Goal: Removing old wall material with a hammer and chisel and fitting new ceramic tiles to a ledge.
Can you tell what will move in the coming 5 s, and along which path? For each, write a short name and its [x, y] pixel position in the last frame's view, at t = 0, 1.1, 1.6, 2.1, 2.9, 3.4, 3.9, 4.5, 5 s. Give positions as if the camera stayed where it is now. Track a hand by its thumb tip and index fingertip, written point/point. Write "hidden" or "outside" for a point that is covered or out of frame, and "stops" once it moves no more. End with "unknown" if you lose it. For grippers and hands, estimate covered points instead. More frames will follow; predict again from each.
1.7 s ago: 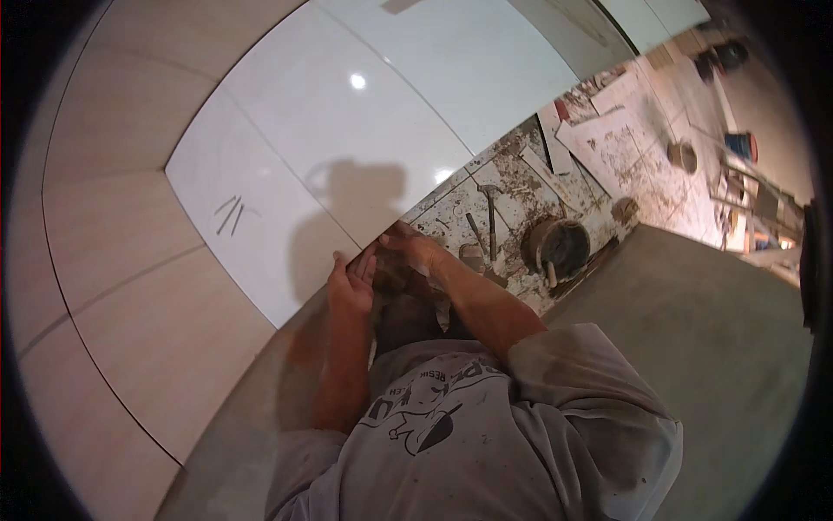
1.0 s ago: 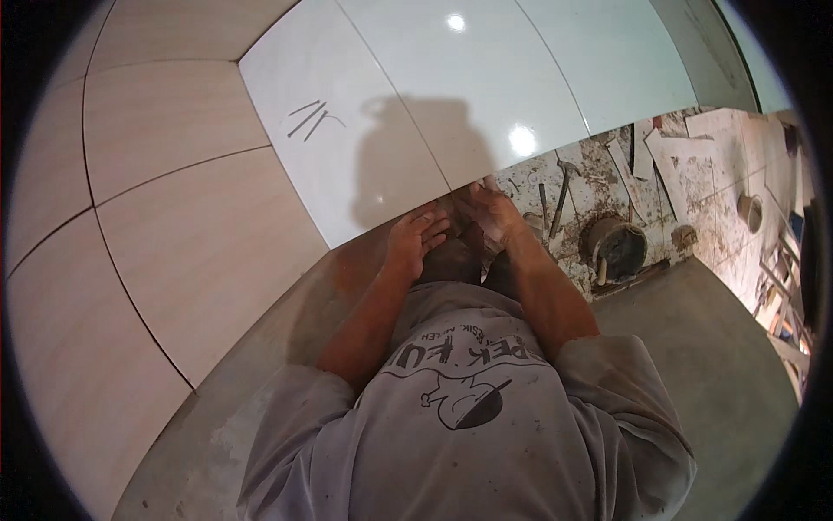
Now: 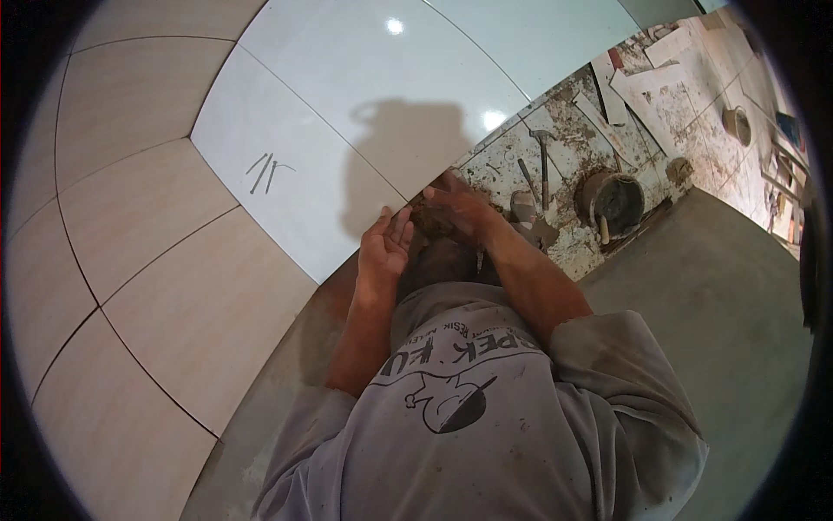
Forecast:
long beige ceramic tile strip: hidden [419, 195] [423, 223] [449, 226] [509, 178] [470, 103] [462, 74] [477, 86] [477, 86]
left hand: [384, 210]/[390, 206] [382, 215]/[381, 192] [382, 229]/[370, 191] [424, 216]/[428, 190] [404, 173]/[360, 230] [398, 186]/[352, 231] [390, 188]/[353, 230] [386, 191]/[337, 233] [364, 197]/[337, 241]
right hand: [429, 191]/[432, 168] [421, 190]/[416, 178] [434, 180]/[417, 162] [464, 176]/[450, 162] [527, 132]/[505, 127] [487, 66]/[474, 63] [468, 66]/[468, 56] [572, 124]/[571, 128] [522, 172]/[522, 167]

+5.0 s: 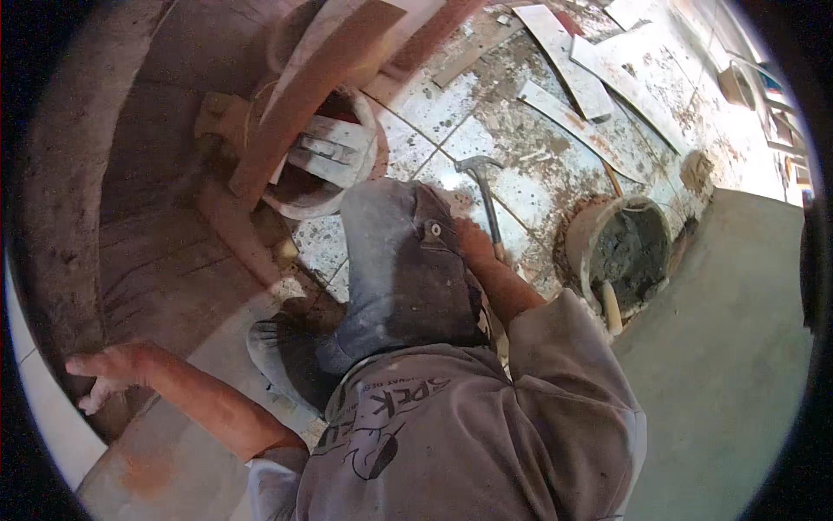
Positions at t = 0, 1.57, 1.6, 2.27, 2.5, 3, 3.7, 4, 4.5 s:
claw hammer: [491, 212] [490, 193] [490, 192] [485, 177] [479, 180] [452, 237] [529, 447] [215, 458] [272, 332]
steel chisel with ribbed grip: hidden [127, 349] [124, 358] [74, 375] [71, 368] [67, 386] [64, 381] [58, 360] [56, 349]
left hand: [71, 355]/[87, 407] [142, 310]/[111, 304] [134, 316]/[104, 310] [51, 340]/[72, 370] [51, 345]/[67, 356] [37, 357]/[63, 368] unknown
right hand: [462, 235]/[461, 226] [487, 205]/[500, 193] [487, 206]/[500, 193] [481, 181]/[485, 185] [464, 176]/[471, 171] [404, 250]/[414, 205] [478, 426]/[459, 303] [243, 387]/[268, 366] [294, 303]/[280, 243]

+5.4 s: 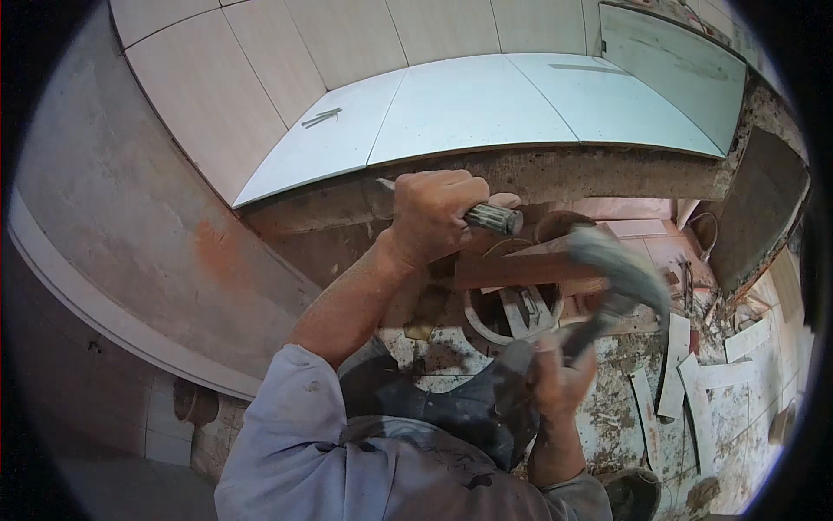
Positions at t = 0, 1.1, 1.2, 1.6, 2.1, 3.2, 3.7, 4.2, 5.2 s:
claw hammer: [586, 335] [590, 311] [558, 302] [553, 303] [545, 319] [624, 341] [571, 304] [588, 300] [623, 359]
steel chisel with ribbed grip: [450, 203] [451, 193] [442, 190] [438, 192] [414, 203] [436, 201] [444, 190] [420, 189] [422, 206]
left hand: [514, 203]/[472, 210] [506, 185]/[473, 194] [503, 180]/[468, 189] [499, 187]/[461, 192] [481, 195]/[441, 203] [509, 209]/[457, 205] [507, 184]/[470, 191] [479, 175]/[451, 185] [489, 207]/[440, 212]
right hand: [550, 340]/[552, 336] [592, 300]/[586, 305] [536, 304]/[542, 302] [534, 308]/[542, 306] [506, 326]/[519, 324] [566, 336]/[571, 320] [573, 306]/[572, 306] [561, 284]/[565, 292] [607, 338]/[610, 344]

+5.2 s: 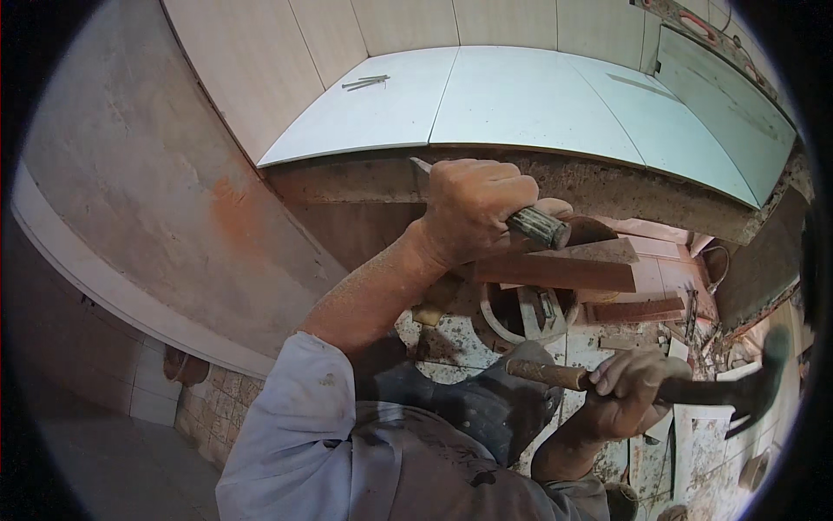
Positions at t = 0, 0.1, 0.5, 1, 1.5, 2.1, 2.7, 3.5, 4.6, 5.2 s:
claw hammer: [657, 388] [664, 396] [656, 371] [649, 412] [632, 399] [590, 362] [565, 338] [604, 346] [599, 338] [599, 348]
steel chisel with ribbed grip: [489, 201] [490, 197] [471, 193] [481, 209] [465, 217] [467, 213] [464, 205] [472, 194] [461, 201] [452, 193]
left hand: [560, 216]/[507, 210] [561, 212]/[508, 208] [546, 199]/[490, 205] [550, 221]/[497, 223] [530, 222]/[483, 228] [533, 219]/[487, 227] [530, 211]/[487, 219] [541, 192]/[497, 200] [533, 201]/[485, 214] [516, 188]/[473, 198]
right hand: [648, 367]/[646, 372] [645, 382]/[648, 376] [631, 345]/[631, 340] [639, 391]/[634, 400] [609, 376]/[609, 378] [547, 356]/[555, 352] [532, 344]/[545, 334] [571, 325]/[575, 318] [566, 327]/[568, 332] [551, 329]/[564, 323]

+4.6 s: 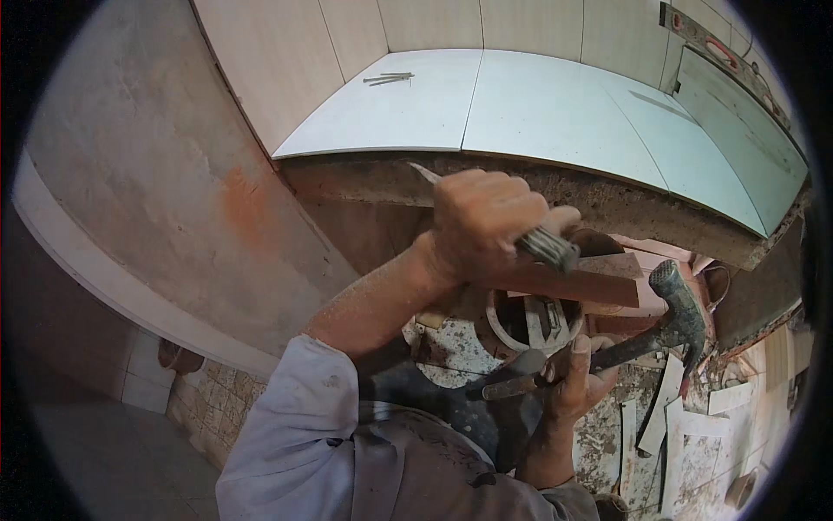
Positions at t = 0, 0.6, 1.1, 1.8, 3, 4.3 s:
claw hammer: [612, 356] [612, 366] [571, 330] [613, 384] [656, 407] [586, 367]
steel chisel with ribbed grip: [493, 214] [483, 204] [484, 201] [557, 265] [557, 238] [537, 247]
left hand: [565, 220]/[517, 229] [549, 204]/[505, 211] [551, 203]/[510, 211] [615, 290]/[591, 279] [612, 248]/[579, 250] [589, 250]/[551, 259]
right hand: [582, 343]/[582, 348] [567, 345]/[580, 339] [572, 344]/[581, 335] [591, 372]/[592, 376] [619, 389]/[621, 372] [561, 362]/[570, 360]

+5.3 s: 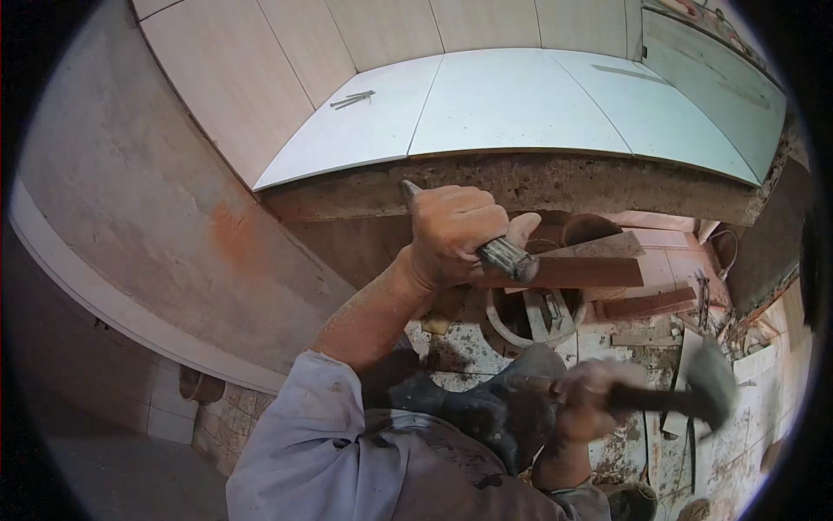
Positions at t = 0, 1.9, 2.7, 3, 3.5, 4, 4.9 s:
claw hammer: [631, 397] [560, 340] [611, 370] [646, 410] [648, 409] [605, 354] [611, 359]
steel chisel with ribbed grip: [469, 229] [456, 223] [469, 217] [467, 223] [463, 219] [451, 214] [433, 207]
left hand: [529, 223]/[488, 239] [518, 213]/[478, 230] [534, 213]/[494, 227] [531, 224]/[490, 235] [529, 218]/[487, 229] [510, 203]/[471, 220] [495, 198]/[456, 216]
right hand: [587, 375]/[597, 375] [558, 354]/[567, 348] [575, 356]/[580, 356] [640, 392]/[638, 387] [633, 386]/[628, 388] [550, 347]/[567, 332] [571, 344]/[577, 335]

